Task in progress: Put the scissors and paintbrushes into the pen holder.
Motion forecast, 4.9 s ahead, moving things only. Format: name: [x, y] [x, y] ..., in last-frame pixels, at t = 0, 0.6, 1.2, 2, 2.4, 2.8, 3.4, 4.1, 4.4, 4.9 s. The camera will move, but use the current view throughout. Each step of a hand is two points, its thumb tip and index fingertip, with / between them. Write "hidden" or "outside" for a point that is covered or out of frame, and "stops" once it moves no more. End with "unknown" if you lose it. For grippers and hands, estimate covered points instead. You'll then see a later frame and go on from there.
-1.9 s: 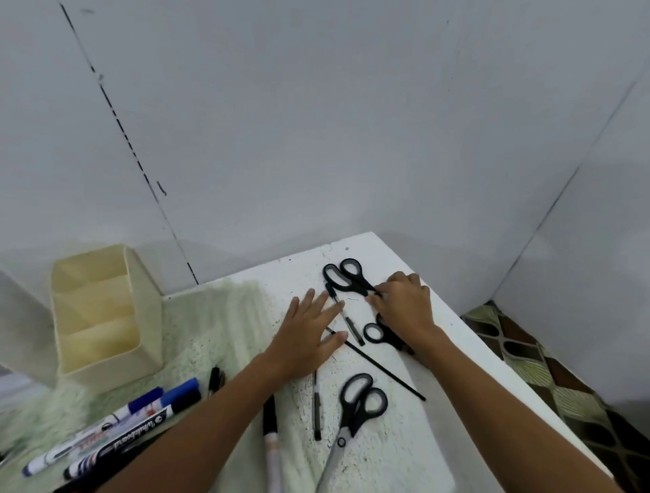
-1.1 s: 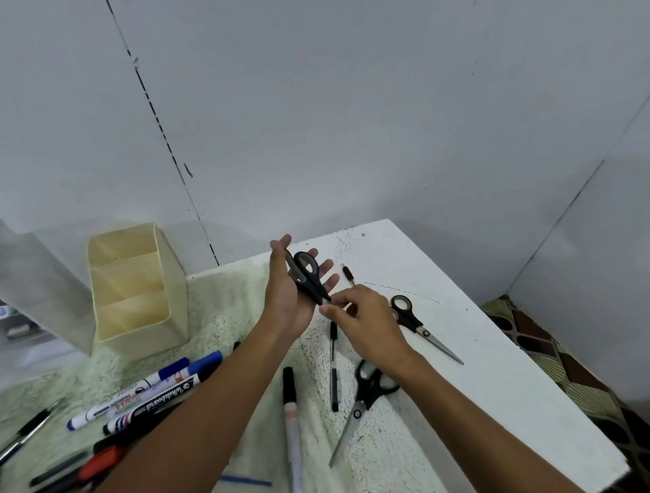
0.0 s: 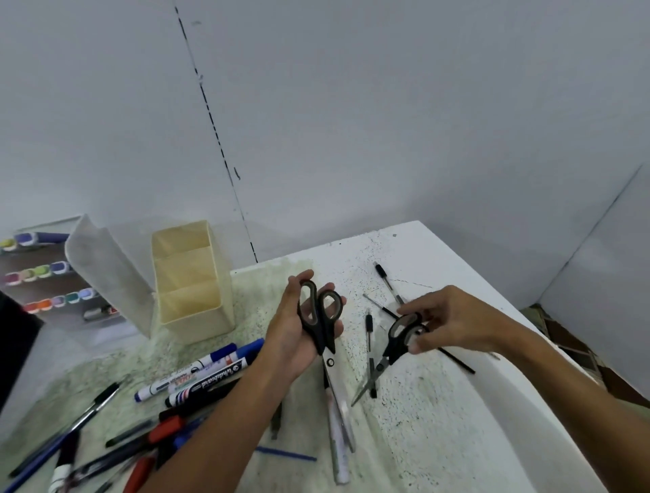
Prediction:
large black-handled scissors: [328, 354] [353, 370] [338, 350] [313, 332] [179, 230] [131, 178] [144, 180] [185, 217] [191, 219] [192, 221]
medium black-handled scissors: [388, 356] [355, 340] [342, 335] [315, 315] [176, 217] [128, 169] [145, 171] [191, 226] [196, 230] [197, 234]
small black-handled scissors: [448, 310] [448, 310] [433, 306] [428, 293] [239, 213] [180, 191] [194, 201] [200, 226] [201, 229] [204, 236]
left hand: [302, 276]/[320, 275] [381, 332]/[357, 282] [346, 313]/[333, 269] [319, 293]/[302, 250] [175, 195]/[140, 149] [139, 173]/[104, 133] [154, 176]/[126, 144] [182, 203]/[179, 185] [178, 212]/[187, 202] [178, 214]/[196, 215]
right hand: [406, 350]/[394, 319] [334, 289]/[366, 301] [412, 317]/[411, 289] [403, 288]/[403, 260] [236, 199]/[240, 161] [189, 191]/[193, 149] [199, 209]/[202, 172] [203, 242]/[199, 207] [206, 246]/[203, 211] [200, 258]/[205, 222]

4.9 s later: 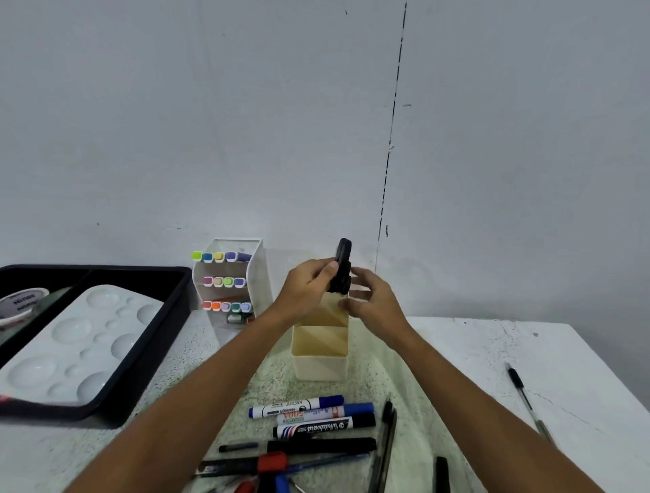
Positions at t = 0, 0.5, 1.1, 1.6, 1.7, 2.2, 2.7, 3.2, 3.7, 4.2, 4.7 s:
short thin blue paintbrush: outside outside outside outside outside outside [373, 437] [408, 485] outside outside outside
long thin black paintbrush: outside outside outside outside outside outside outside [583, 485] [520, 479] outside outside
black marker with red cap: [244, 466] [244, 466] [244, 466] [244, 466] [244, 466] [244, 466] [244, 466] [244, 466] [244, 466] [244, 466] [228, 473]
left hand: [334, 260]/[345, 263] [322, 363]/[321, 335] [303, 405]/[305, 366] [287, 480]/[290, 430] [282, 481]/[288, 431] outside/[289, 452] [363, 414]/[384, 427] [409, 425]/[423, 431] [382, 444]/[394, 441] [272, 462]/[283, 450] [154, 467]/[174, 454]
right hand: [337, 303]/[347, 269] [343, 345]/[348, 315] [350, 367]/[358, 344] [368, 432]/[361, 405] [376, 435]/[367, 410] outside [384, 455]/[385, 460] [559, 471]/[562, 459] [493, 442]/[492, 454] [279, 477]/[275, 483] [274, 468]/[264, 448]

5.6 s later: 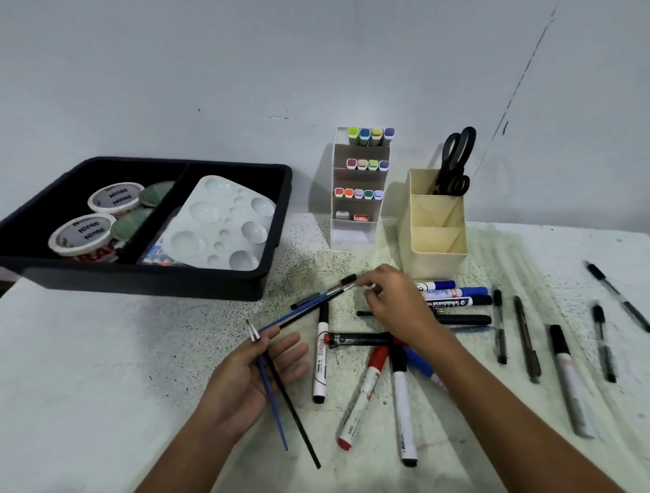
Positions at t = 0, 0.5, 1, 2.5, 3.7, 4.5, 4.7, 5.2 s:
short thin blue paintbrush: [268, 389] [254, 390] [257, 385] [267, 364] [295, 348] [443, 278] [463, 279] [534, 184]
long thin black paintbrush: [284, 395] [268, 395] [269, 390] [276, 370] [302, 360] [455, 297] [472, 292] [519, 194]
black flat-tipped paintbrush: [327, 295] [326, 295] [328, 293] [324, 349] [305, 351] [454, 292] [469, 283] [519, 186]
long blue paintbrush: [300, 310] [300, 310] [300, 310] [300, 310] [324, 272] [459, 261] [477, 272] [538, 177]
left hand: [270, 338]/[287, 331] [257, 339]/[274, 329] [261, 338]/[275, 328] [267, 324]/[285, 318] [301, 315]/[316, 304] [452, 253]/[468, 253] [471, 245]/[489, 249] [424, 221]/[452, 233]
right hand: [366, 288]/[355, 283] [352, 285]/[346, 283] [350, 283]/[347, 279] [290, 269]/[291, 263] [351, 256]/[345, 250] [442, 202]/[445, 203] [454, 222]/[448, 241] [523, 148]/[508, 154]

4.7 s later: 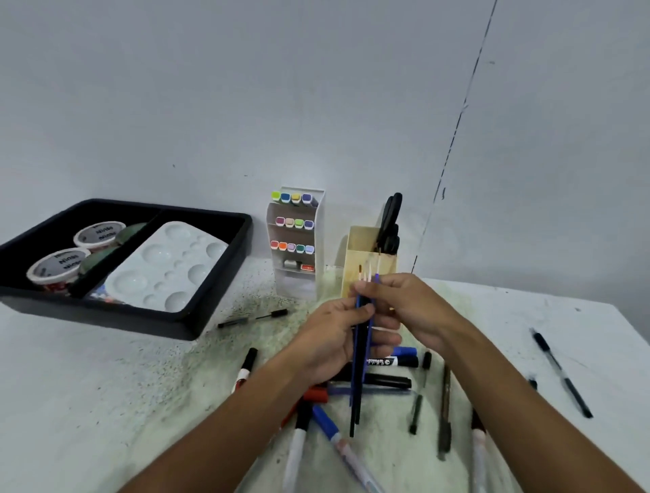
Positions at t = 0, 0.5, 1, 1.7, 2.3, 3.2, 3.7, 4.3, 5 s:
short thin blue paintbrush: [356, 341] [417, 256] [381, 265] [365, 251] [364, 216] [352, 238] stops
long thin black paintbrush: [357, 356] [397, 264] [376, 262] [369, 245] [365, 214] [352, 235] stops
black flat-tipped paintbrush: [362, 346] [404, 256] [384, 250] [378, 235] [369, 207] [355, 233] stops
long blue paintbrush: [368, 335] [426, 250] [384, 258] [375, 249] [367, 217] [353, 240] stops
white marker with dark blue cap: [356, 343] [356, 343] [356, 343] [356, 343] [356, 343] [356, 343] [356, 343] [356, 343] [343, 347]
blue-capped Artline marker: [398, 352] [398, 352] [398, 352] [398, 352] [398, 352] [398, 352] [398, 352] [398, 352] [377, 351]
left hand: [371, 307]/[389, 313] [334, 279]/[368, 293] [348, 263]/[381, 274] [366, 284]/[379, 289] [355, 306]/[356, 271] [347, 329]/[355, 292] [363, 316]/[343, 265] [338, 331]/[335, 322] [340, 347]/[349, 324]
right hand: [355, 284]/[354, 301] [410, 222]/[398, 226] [374, 242]/[360, 242] [371, 229]/[367, 226] [364, 195]/[362, 196] [347, 243]/[350, 231] [375, 305]/[402, 269] [403, 328]/[407, 309] [405, 365]/[409, 352]

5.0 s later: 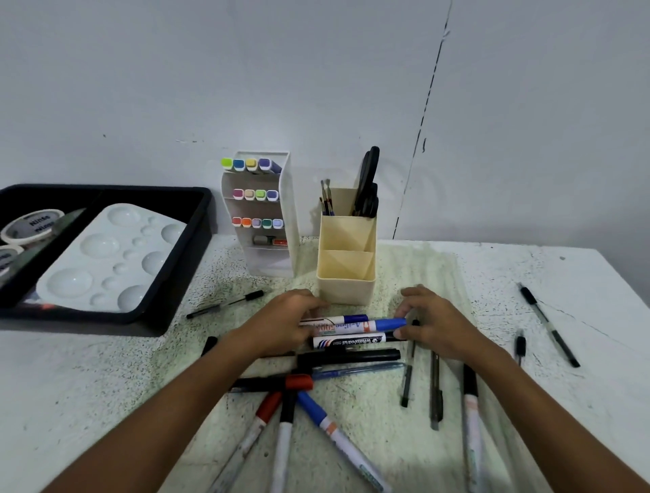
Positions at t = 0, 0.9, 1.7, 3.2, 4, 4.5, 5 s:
white marker with dark blue cap: [327, 320] [313, 282] [360, 234] [360, 240] stops
blue-capped Artline marker: [361, 326] [391, 272] [374, 231] [369, 240] stops
black-capped striped whiteboard marker: [357, 340] [357, 340] [357, 340] [345, 317] [294, 300] [296, 300] [304, 286]
all-black marker: [348, 357] [348, 357] [348, 357] [348, 357] [365, 313] [364, 291] [360, 305]
left hand: [321, 325]/[330, 299] [317, 291]/[323, 227] [356, 241]/[365, 220] [356, 315]/[360, 289] [302, 288]/[319, 287] [322, 294]/[321, 279] [329, 280]/[332, 262]
right hand: [391, 337]/[394, 324] [415, 253]/[415, 250] [371, 237]/[367, 231] [392, 338]/[395, 328] [407, 302]/[406, 300] [409, 297]/[409, 288] [345, 305]/[342, 263]

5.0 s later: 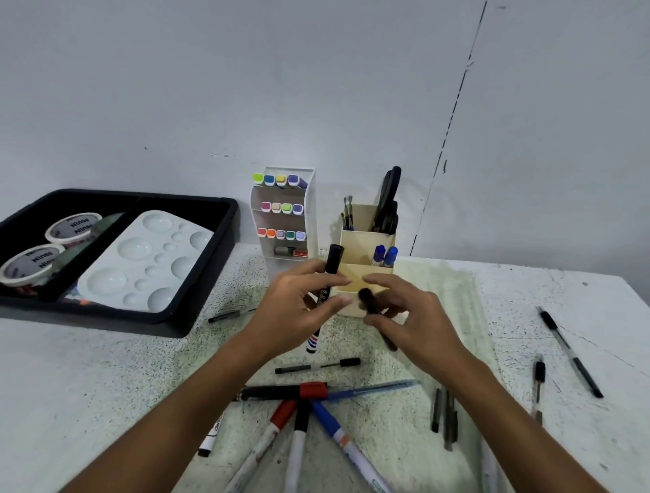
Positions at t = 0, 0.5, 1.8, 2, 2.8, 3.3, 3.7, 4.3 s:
black-capped striped whiteboard marker: [324, 297] [327, 257] [357, 245] [357, 249] stops
all-black marker: [377, 318] [372, 286] [369, 246] [369, 248] [369, 254] stops
black marker with red cap: [283, 391] [283, 391] [283, 391] [283, 391] [283, 391] [277, 385] [269, 357] [336, 216]
blue-capped Artline marker: [349, 448] [349, 448] [349, 448] [349, 448] [349, 448] [324, 418] [330, 377] [391, 179]
left hand: [349, 292]/[352, 275] [337, 243]/[330, 195] [355, 254]/[359, 238] [355, 256]/[362, 242] [314, 406]/[316, 366] [299, 381]/[307, 361] [300, 349]/[299, 332] [337, 219]/[340, 190]
right hand: [362, 318]/[361, 277] [390, 259]/[390, 232] [363, 248]/[363, 237] [366, 249]/[368, 242] [337, 433]/[336, 389] [329, 415]/[333, 398] [336, 374]/[333, 372] [397, 177]/[417, 142]

